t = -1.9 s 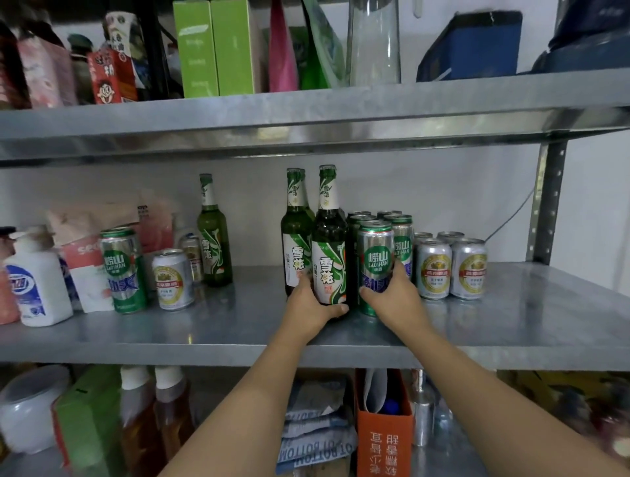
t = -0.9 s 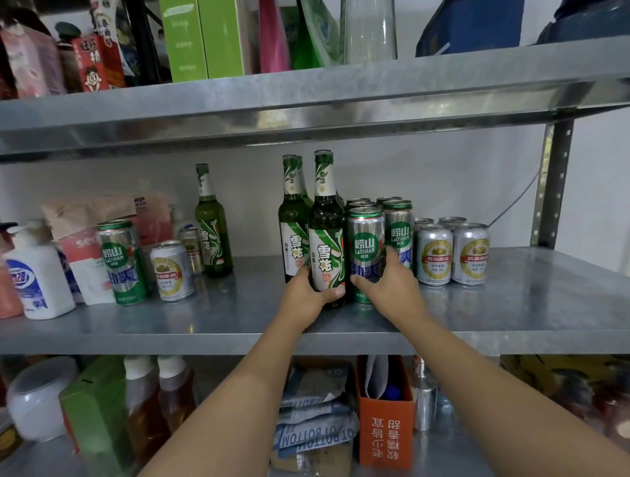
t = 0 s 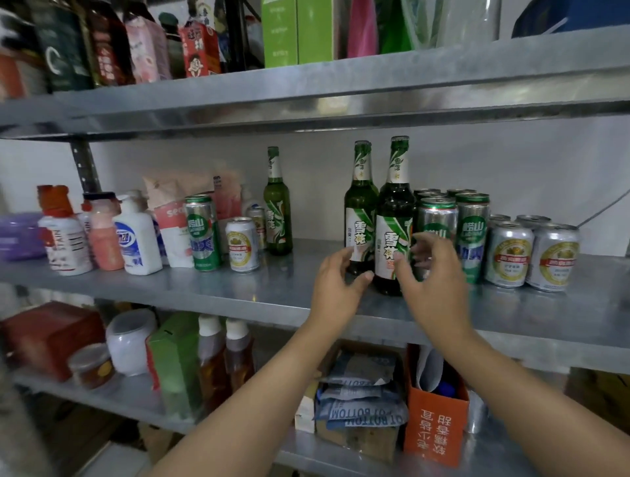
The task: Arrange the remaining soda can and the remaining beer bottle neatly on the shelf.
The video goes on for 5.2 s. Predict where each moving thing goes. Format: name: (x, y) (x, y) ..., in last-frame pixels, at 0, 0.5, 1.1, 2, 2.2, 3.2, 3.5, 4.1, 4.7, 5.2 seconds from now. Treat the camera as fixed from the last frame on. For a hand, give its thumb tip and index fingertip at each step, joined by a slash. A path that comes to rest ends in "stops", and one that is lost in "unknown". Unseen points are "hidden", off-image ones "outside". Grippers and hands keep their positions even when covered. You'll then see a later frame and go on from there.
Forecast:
green glass beer bottle: (277, 209) (277, 209) (282, 205) (332, 221) (342, 221) (354, 228) (357, 227) stops
left hand: (370, 273)/(353, 249) (283, 254)/(287, 236) (287, 266)/(283, 241) (334, 253)/(325, 250) (356, 256)/(337, 247) (363, 273)/(353, 250) stops
right hand: (396, 253)/(413, 233) (281, 228)/(293, 221) (264, 214)/(286, 206) (311, 236)/(339, 220) (355, 255)/(364, 241) (386, 259)/(382, 274) (384, 260)/(381, 274) (389, 255)/(385, 274) (393, 253)/(391, 270) (392, 254)/(389, 271)

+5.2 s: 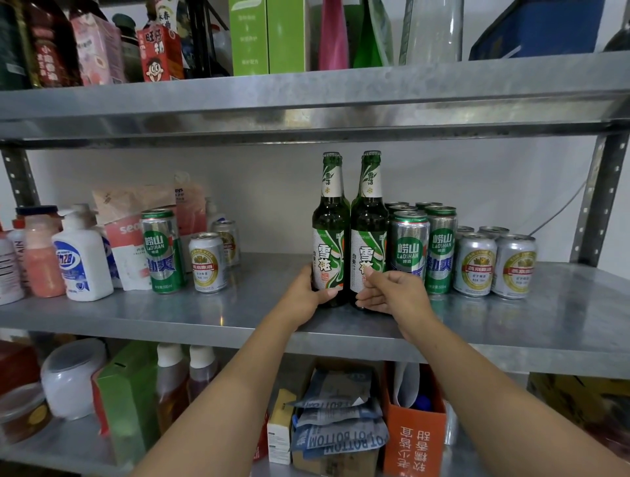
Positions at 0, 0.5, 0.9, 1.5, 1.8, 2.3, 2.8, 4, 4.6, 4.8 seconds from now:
short silver beer can: (208, 263) (208, 263) (208, 263) (208, 259) (213, 263) (282, 268) (448, 277) (492, 279) stops
left hand: (337, 290)/(326, 268) (318, 294)/(308, 269) (192, 283)/(189, 256) (202, 280)/(203, 267) (215, 286)/(208, 265) (289, 295)/(277, 275) (453, 302)/(437, 277) (499, 301)/(469, 272) (495, 300)/(472, 276) (498, 294)/(470, 270)
right hand: (364, 269)/(362, 286) (354, 272)/(350, 288) (225, 262)/(242, 251) (191, 267)/(219, 251) (195, 269)/(220, 250) (258, 277)/(285, 253) (421, 287)/(450, 264) (478, 279)/(495, 258) (476, 280)/(491, 261) (494, 270)/(515, 247)

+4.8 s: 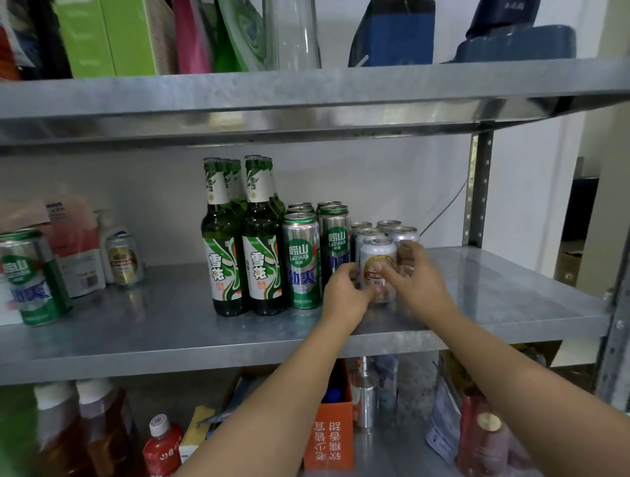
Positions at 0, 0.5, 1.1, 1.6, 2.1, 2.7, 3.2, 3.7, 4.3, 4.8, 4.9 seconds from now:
short silver beer can: (125, 260) (125, 260) (125, 260) (123, 253) (130, 256) (121, 246) (153, 249) (256, 253) (411, 259) (436, 264) (432, 266)
left hand: (382, 286)/(362, 265) (241, 255)/(245, 226) (95, 311)/(99, 289) (123, 263)/(122, 255) (125, 276)/(121, 261) (124, 271)/(116, 253) (165, 273)/(141, 237) (274, 267)/(247, 230) (425, 281)/(394, 242) (391, 269)/(366, 241) (391, 275)/(357, 247)
right hand: (376, 264)/(397, 241) (220, 244)/(230, 217) (82, 304)/(78, 297) (113, 253)/(144, 240) (114, 261)/(134, 250) (93, 257)/(124, 234) (121, 260)/(157, 231) (229, 249)/(257, 225) (393, 266)/(410, 246) (419, 264)/(437, 254) (416, 266)/(432, 254)

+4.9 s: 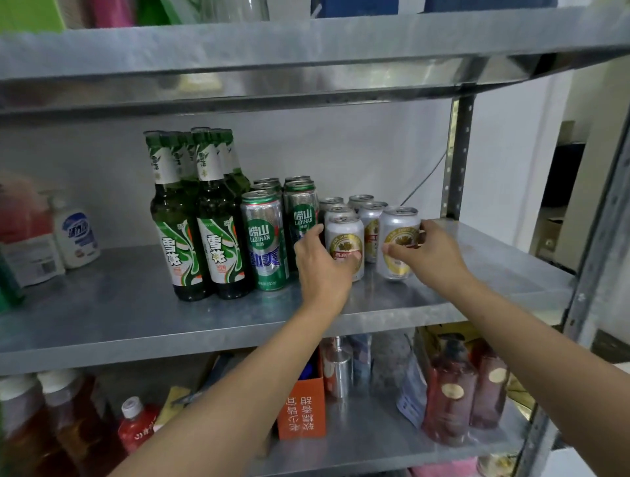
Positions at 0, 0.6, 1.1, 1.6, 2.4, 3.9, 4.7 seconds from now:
short silver beer can: (399, 243) (387, 247) (384, 245) stops
tall green and silver can: (5, 281) (5, 281) (5, 281) (5, 281) (5, 281) outside (137, 235)
left hand: (356, 254)/(322, 225) (364, 261)/(337, 244) (366, 260)/(339, 245) (362, 260)/(337, 241) (159, 239)/(148, 208) outside (130, 277)/(120, 228)
right hand: (382, 244)/(401, 230) (374, 262)/(392, 229) (373, 266)/(379, 237) (373, 264)/(383, 236) (158, 236)/(173, 193) outside (91, 258)/(131, 215)

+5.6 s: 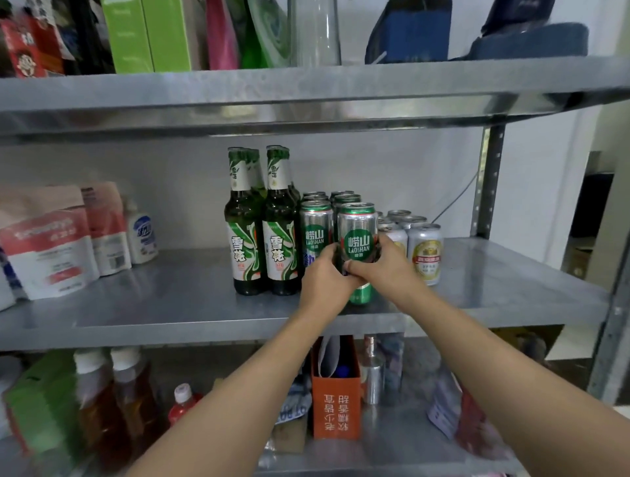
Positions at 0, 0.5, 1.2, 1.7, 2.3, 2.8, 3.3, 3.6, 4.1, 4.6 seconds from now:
left hand: (368, 277)/(351, 250) (349, 288)/(333, 264) (343, 273)/(336, 263) (342, 277)/(341, 256) (250, 264)/(215, 247) (265, 277)/(246, 257) (271, 276)/(246, 255) (282, 254)/(285, 251) (412, 270)/(417, 272) (409, 270)/(415, 271)
right hand: (344, 265)/(359, 241) (350, 278)/(373, 267) (350, 269)/(357, 274) (358, 265)/(358, 272) (269, 268)/(267, 271) (273, 272)/(271, 272) (279, 270)/(273, 273) (355, 266)/(352, 272) (427, 261)/(424, 270) (422, 267)/(416, 272)

